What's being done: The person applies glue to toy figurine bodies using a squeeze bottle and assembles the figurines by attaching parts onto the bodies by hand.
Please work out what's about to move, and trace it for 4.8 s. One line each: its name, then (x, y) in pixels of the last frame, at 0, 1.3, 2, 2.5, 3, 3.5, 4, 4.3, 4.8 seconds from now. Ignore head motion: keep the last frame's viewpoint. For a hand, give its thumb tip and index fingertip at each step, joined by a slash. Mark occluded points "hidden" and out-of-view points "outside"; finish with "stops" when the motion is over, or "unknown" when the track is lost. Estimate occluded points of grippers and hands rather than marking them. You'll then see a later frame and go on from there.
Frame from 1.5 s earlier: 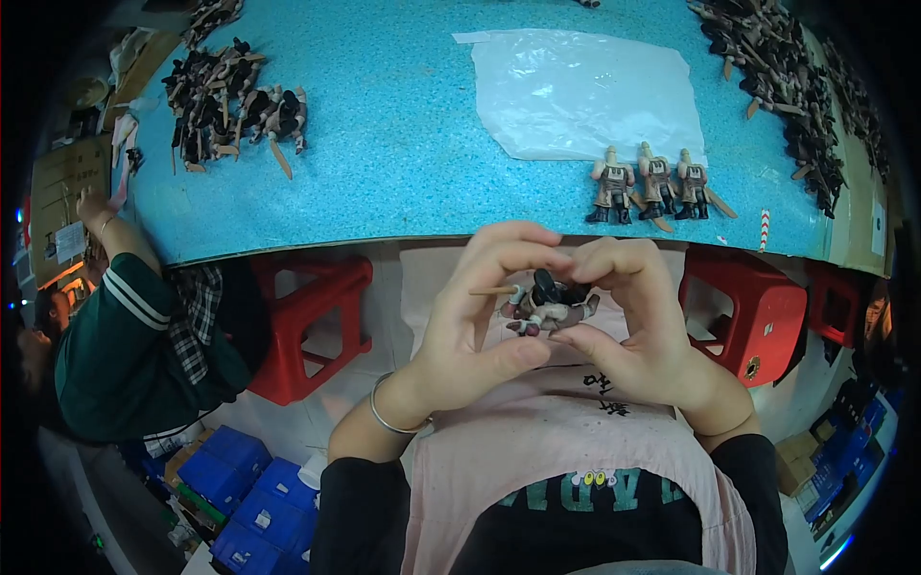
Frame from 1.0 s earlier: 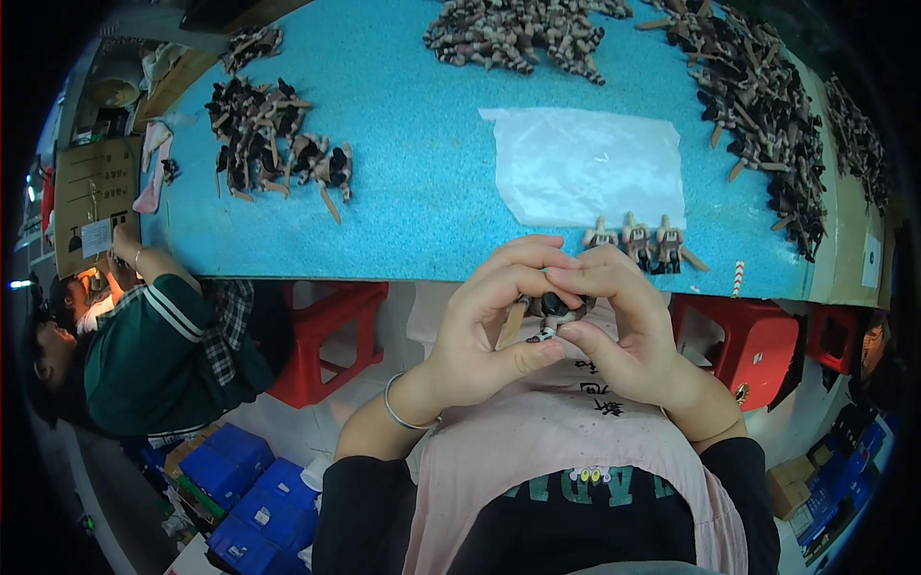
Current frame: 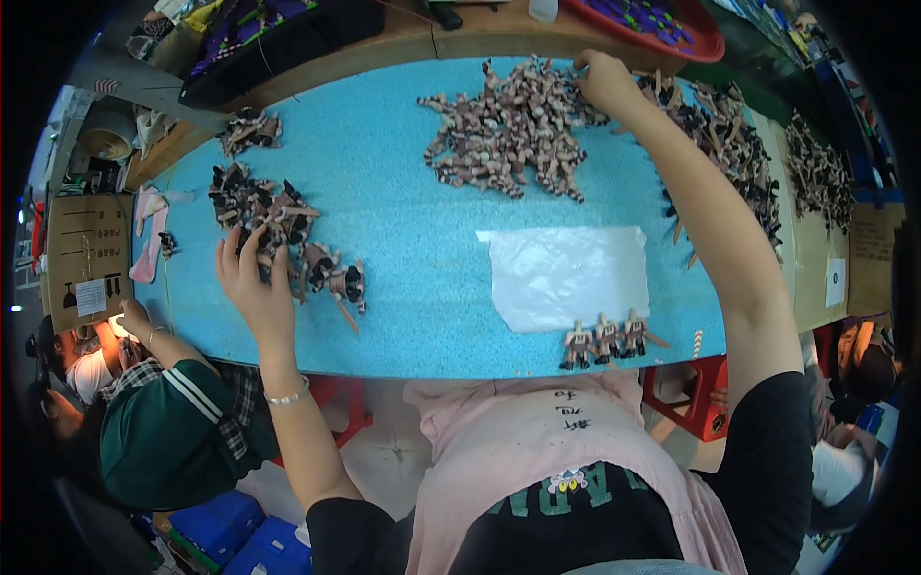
figurine body with sword: (577, 345) (553, 346) (511, 348) (513, 348) (516, 344) (529, 369) (533, 368) stops
small figurine limb part: hidden (619, 280) (527, 362) (524, 360) (527, 352) (526, 374) (522, 369) (531, 385) (535, 380)
left hand: (278, 251)/(259, 233) (540, 364)/(558, 318) (527, 379)/(512, 314) (511, 367)/(509, 320) (507, 357)/(506, 337) (508, 374)/(501, 353) (538, 384)/(515, 325) (542, 414)/(544, 354) (550, 405)/(544, 357)
right hand: (577, 78)/(577, 68) (623, 281)/(607, 272) (539, 373)/(527, 352) (534, 372)/(527, 351) (536, 359)/(530, 328) (553, 363)/(550, 378) (539, 393)/(546, 372) (541, 394)/(547, 345) (545, 381)/(535, 345)

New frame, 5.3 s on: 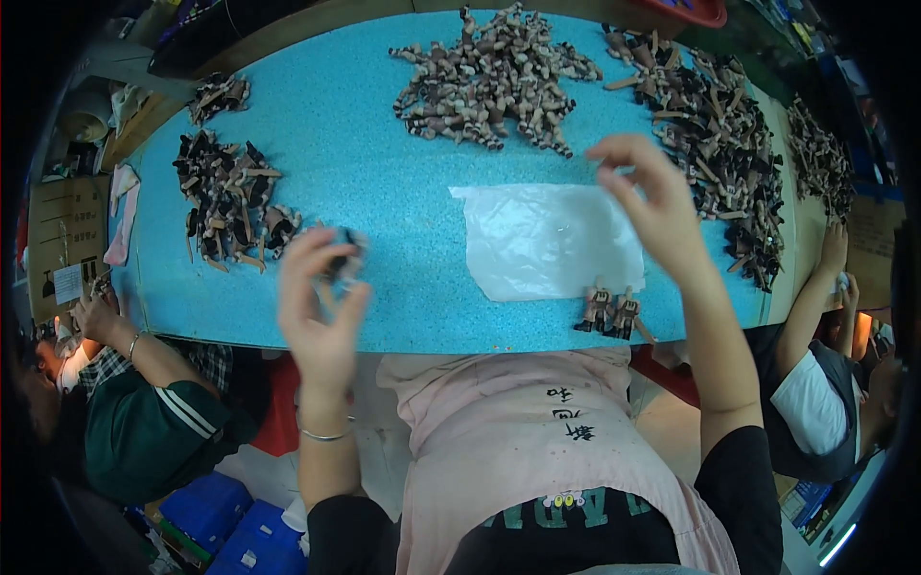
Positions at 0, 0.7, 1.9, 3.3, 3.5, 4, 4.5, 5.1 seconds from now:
figurine body with sword: (344, 256) (263, 234) hidden hidden hidden hidden hidden hidden
figurine body with sword: (597, 308) (597, 308) (535, 315) (515, 315) (520, 315) (524, 317) (534, 334) (539, 341)
small figurine limb part: hidden (615, 65) (593, 219) (531, 330) (530, 329) (528, 324) (528, 334) (521, 340)
left hand: (368, 283)/(346, 253) (273, 229)/(247, 188) (527, 341)/(533, 286) (528, 351)/(520, 283) (513, 340)/(511, 285) (509, 323)/(511, 308) (505, 342)/(501, 325) (541, 364)/(519, 302)
right hand: (604, 181)/(593, 155) (604, 76)/(608, 53) (592, 226)/(586, 211) (541, 343)/(531, 318) (536, 342)/(540, 323) (538, 337)/(543, 318) (559, 325)/(554, 347) (549, 361)/(548, 338)

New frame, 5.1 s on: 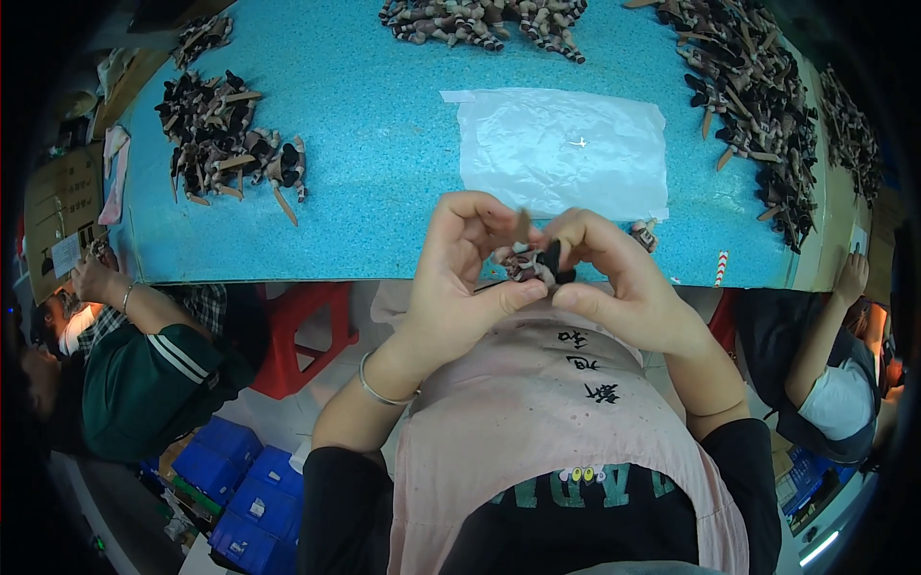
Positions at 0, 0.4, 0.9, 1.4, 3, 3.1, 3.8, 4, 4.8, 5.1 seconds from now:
figurine body with sword: (538, 263) (542, 264) (538, 260) (399, 187) hidden hidden hidden hidden hidden hidden
figurine body with sword: (643, 237) (643, 237) (643, 237) hidden (645, 252) (645, 252) (570, 240) (572, 243) (574, 245) (547, 228)
small figurine limb part: (520, 264) (536, 282) (534, 279) hidden hidden hidden hidden hidden hidden hidden
small figurine limb part: hidden hidden hidden hidden (651, 134) (653, 139) (577, 261) (577, 264) (578, 256) (555, 229)
left hand: (542, 295)/(517, 219) (540, 322)/(547, 251) (549, 311)/(546, 255) (418, 231)/(398, 187) (615, 266)/(654, 217) (615, 266)/(654, 218) (574, 287)/(570, 220) (575, 291)/(572, 228) (552, 257)/(559, 238) (525, 252)/(518, 218)
right hand: (552, 293)/(552, 265) (555, 290)/(556, 223) (550, 285)/(540, 236) (619, 72)/(609, 48) (646, 139)/(629, 129) (650, 141)/(631, 131) (592, 274)/(579, 247) (592, 276)/(578, 252) (586, 268)/(577, 244) (600, 237)/(593, 245)

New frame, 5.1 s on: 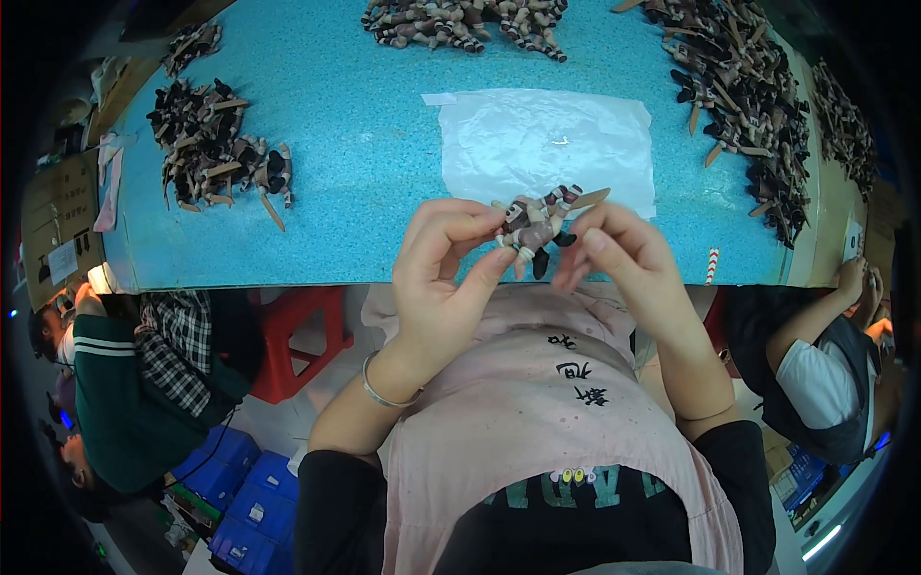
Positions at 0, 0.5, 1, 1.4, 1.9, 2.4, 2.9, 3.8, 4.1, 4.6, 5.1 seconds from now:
figurine body with sword: (527, 230) (540, 278) (533, 254) (537, 267) (527, 259) (219, 176) hidden hidden hidden hidden hidden
small figurine limb part: (538, 230) (535, 296) (529, 269) (531, 291) (526, 278) hidden hidden hidden hidden hidden hidden
pile of assembled figurines: (209, 144) (209, 144) (209, 144) (209, 144) (209, 144) (209, 144) (203, 139) (185, 111) stops
left hand: (509, 255)/(500, 220) (535, 284)/(534, 259) (537, 292)/(525, 220) (540, 330)/(545, 260) (540, 316)/(538, 254) (253, 176)/(214, 163) (321, 189)/(273, 139) (314, 72)/(268, 31) (604, 160)/(640, 126) (711, 220)/(749, 192) (695, 244)/(725, 210)
right hand: (584, 237)/(578, 246) (564, 269)/(563, 289) (544, 294)/(555, 243) (544, 294)/(541, 225) (539, 287)/(530, 237) (507, 270)/(498, 254) (495, 261)/(483, 263) (610, 228)/(605, 211) (774, 204)/(794, 197) (726, 226)/(746, 212) (696, 269)/(733, 222)

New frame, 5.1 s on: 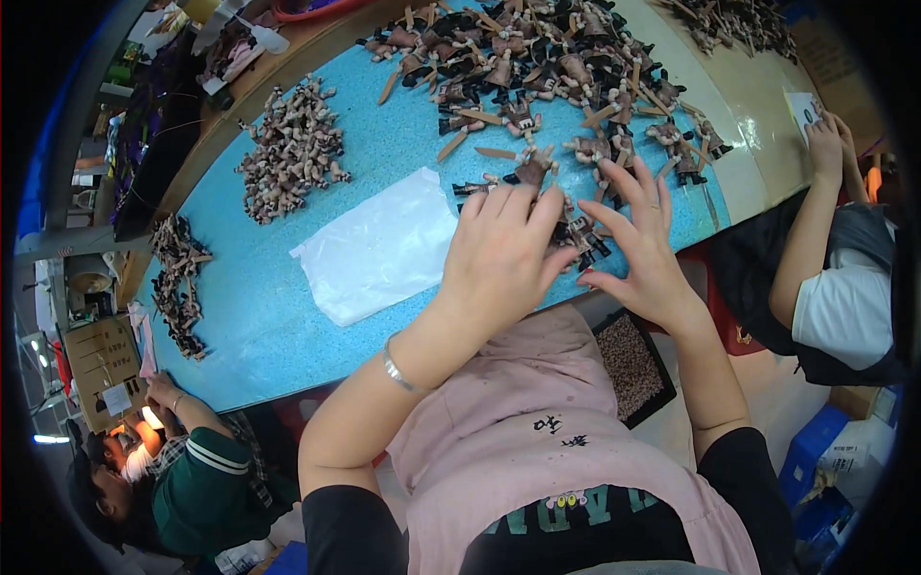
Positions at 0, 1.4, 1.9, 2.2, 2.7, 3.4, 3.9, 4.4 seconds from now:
figurine body with sword: (527, 175) (374, 341) (374, 350) (377, 341) (380, 334) (394, 348) hidden hidden
figurine body with sword: (581, 236) (446, 303) (434, 315) (424, 326) (387, 328) stops
figurine body with sword: hidden (476, 197) (476, 197) (476, 197) (476, 197) (460, 246) (426, 322) (431, 313)
figurine body with sword: hidden (563, 232) (563, 232) (563, 232) (563, 232) (563, 232) (563, 232) (583, 226)
left hand: (559, 255)/(561, 203) (378, 350)/(350, 314) (384, 377)/(359, 327) (388, 368)/(360, 317) (394, 362)/(363, 313) (420, 354)/(396, 306) (418, 352)/(398, 310) (424, 356)/(392, 304)
right hand: (591, 275)/(587, 206) (469, 316)/(476, 295) (489, 331)/(445, 300) (469, 340)/(428, 300) (434, 349)/(400, 304) (476, 275)/(433, 222) (449, 343)/(398, 298) (592, 253)/(568, 202)

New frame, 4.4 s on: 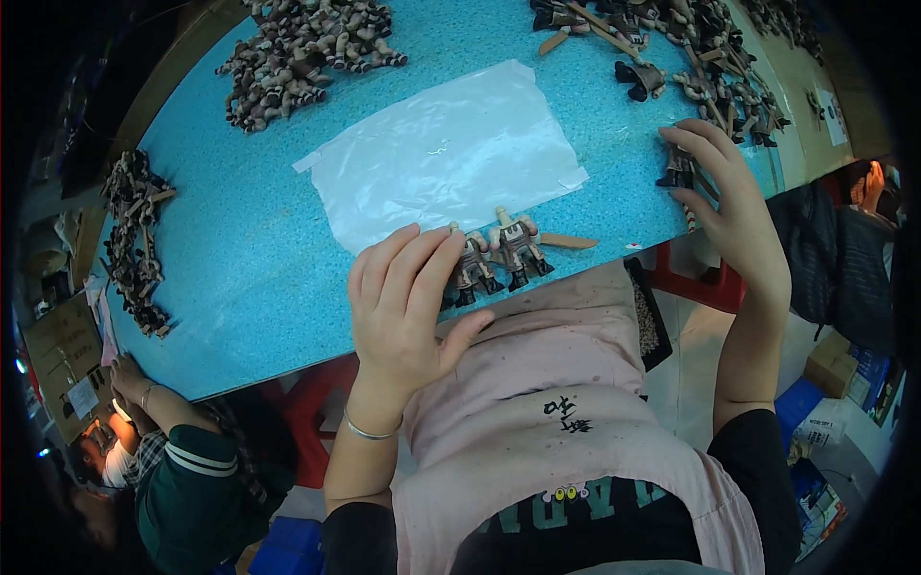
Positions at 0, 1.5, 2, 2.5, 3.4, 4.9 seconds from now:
figurine body with sword: (679, 164) (561, 233) (561, 233) (561, 233) (561, 233) hidden
figurine body with sword: hidden (660, 131) (654, 167) (643, 174) (603, 211) (561, 232)
figurine body with sword: (640, 79) (640, 79) (640, 79) (640, 79) (634, 90) (608, 212)
right hand: (680, 195)/(669, 135) (655, 144)/(659, 125) (670, 198)/(674, 164) (664, 208)/(674, 175) (650, 98)/(633, 71) (592, 269)/(569, 196)

